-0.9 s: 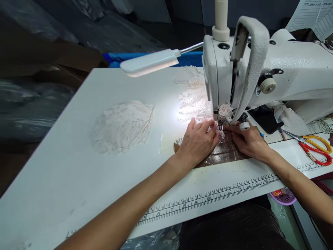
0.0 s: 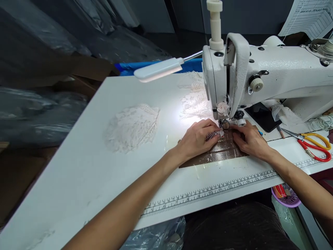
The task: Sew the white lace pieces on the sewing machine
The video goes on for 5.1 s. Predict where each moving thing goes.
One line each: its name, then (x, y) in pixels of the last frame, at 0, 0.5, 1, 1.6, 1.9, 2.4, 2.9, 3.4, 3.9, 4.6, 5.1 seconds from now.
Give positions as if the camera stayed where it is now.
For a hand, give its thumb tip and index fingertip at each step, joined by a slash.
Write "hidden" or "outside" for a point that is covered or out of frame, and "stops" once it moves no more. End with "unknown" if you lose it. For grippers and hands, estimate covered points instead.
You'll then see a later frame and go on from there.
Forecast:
white lace piece: (213, 130) (214, 125) (212, 121) (210, 125) (207, 125) (206, 126) (206, 126) (203, 133) (215, 133) stops
blue thread snips: (259, 131) (259, 131) (246, 126) (230, 130) (225, 127) (222, 128) (223, 127) (234, 156) (244, 144) (256, 131) (256, 131)
left hand: (219, 133)/(220, 132) (218, 134)/(218, 136) (215, 136)/(224, 138) (217, 129)/(214, 122) (216, 129)/(212, 122) (216, 129)/(213, 121) (217, 130)/(212, 121) (207, 124)/(205, 121) (220, 132)/(221, 134) (217, 130)/(219, 134) (217, 132)/(219, 136)
right hand: (233, 133)/(228, 133) (235, 132)/(227, 129) (248, 127)/(248, 129) (228, 133)/(232, 134) (223, 128)/(227, 130) (220, 128)/(225, 126) (219, 128)/(224, 126) (232, 158)/(235, 153) (233, 125)/(230, 129) (233, 130)/(230, 131) (229, 138)/(222, 137)

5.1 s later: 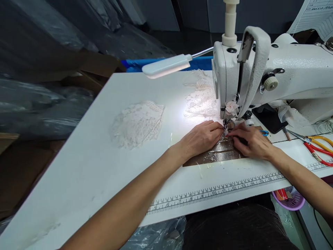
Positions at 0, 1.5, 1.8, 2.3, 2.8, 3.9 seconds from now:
white lace piece: (221, 133) (219, 127) (217, 124) (215, 121) (212, 117) (206, 113)
left hand: (222, 132)/(223, 135) (221, 138)/(222, 137) (220, 137)/(221, 135) (220, 135)/(223, 130) (220, 135)/(221, 128) (206, 114)/(208, 110)
right hand: (234, 138)/(227, 137) (233, 138)/(225, 134) (232, 139)/(224, 133) (232, 135)/(227, 129) (235, 124)/(240, 132) (229, 214)/(212, 204)

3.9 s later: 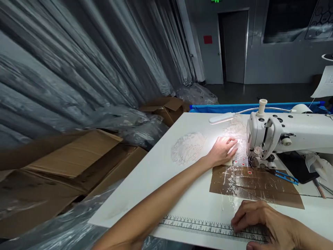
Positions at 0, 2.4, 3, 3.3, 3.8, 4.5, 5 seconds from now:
white lace piece: hidden (223, 179) (234, 199) (237, 184) (239, 184) (241, 187) (237, 177)
left hand: (235, 148)/(237, 144) (224, 171)/(222, 174) (226, 175)/(226, 168) (233, 167)/(235, 166) (247, 171)/(246, 175) (245, 172)/(241, 174) (244, 171)/(242, 164)
right hand: outside/(231, 240) (265, 219)/(253, 205) (246, 194)/(238, 186) (258, 171)/(255, 171) (255, 174)/(249, 169) (250, 182)/(251, 184) (254, 175)/(255, 182)

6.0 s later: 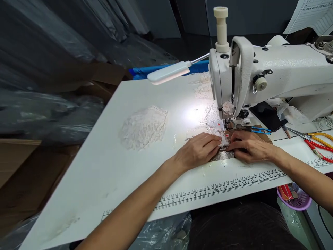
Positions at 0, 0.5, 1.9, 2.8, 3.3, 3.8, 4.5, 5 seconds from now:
white lace piece: (221, 143) (219, 143) (222, 144) (211, 146) (210, 145) (211, 146) (219, 143) (218, 139)
left hand: (219, 145)/(222, 145) (220, 148)/(221, 146) (224, 150)/(226, 147) (215, 128)/(209, 131) (225, 127)/(220, 130) (222, 122)/(214, 124) (224, 141)/(223, 130) (221, 138)/(224, 128)
right hand: (233, 151)/(224, 153) (236, 140)/(228, 144) (235, 148)/(224, 149) (235, 148)/(224, 147) (235, 147)/(224, 148) (234, 147)/(224, 148) (234, 144)/(223, 143) (232, 142)/(221, 140)

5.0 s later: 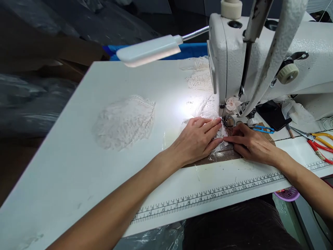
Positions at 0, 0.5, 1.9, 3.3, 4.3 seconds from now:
white lace piece: (216, 138) (216, 137) (217, 132) (213, 123) (214, 125)
left hand: (220, 138)/(223, 126) (220, 136)/(224, 126) (218, 136)/(225, 131) (221, 128)/(222, 121) (219, 125)/(219, 128)
right hand: (232, 142)/(220, 139) (233, 142)/(221, 139) (232, 142)/(220, 138) (234, 135)/(223, 131) (233, 137)/(223, 131)

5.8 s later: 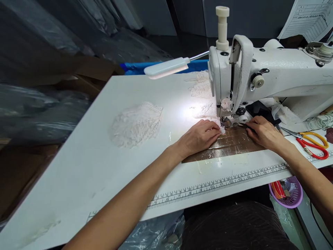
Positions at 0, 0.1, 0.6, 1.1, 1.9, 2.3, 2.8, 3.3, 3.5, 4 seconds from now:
white lace piece: (213, 124) (213, 124) (212, 123) (212, 117) (213, 122) (216, 128) (215, 124) stops
blue thread snips: (246, 125) (247, 125) (237, 127) (226, 126) (221, 127) (240, 128) hidden hidden hidden hidden
left hand: (220, 132)/(220, 134) (219, 131)/(221, 133) (219, 127)/(218, 124) (217, 125)/(216, 116) (214, 130)/(217, 115) (220, 127)/(220, 119) (218, 134)/(219, 136) (218, 131)/(220, 135) stops
right hand: (247, 128)/(245, 129) (248, 126)/(248, 131) (237, 126)/(240, 134) (223, 124)/(227, 127) (218, 127)/(224, 130) (239, 131)/(243, 132) (231, 127)/(229, 131) (230, 129)/(226, 130) (230, 131)/(224, 131) (229, 135)/(221, 134)

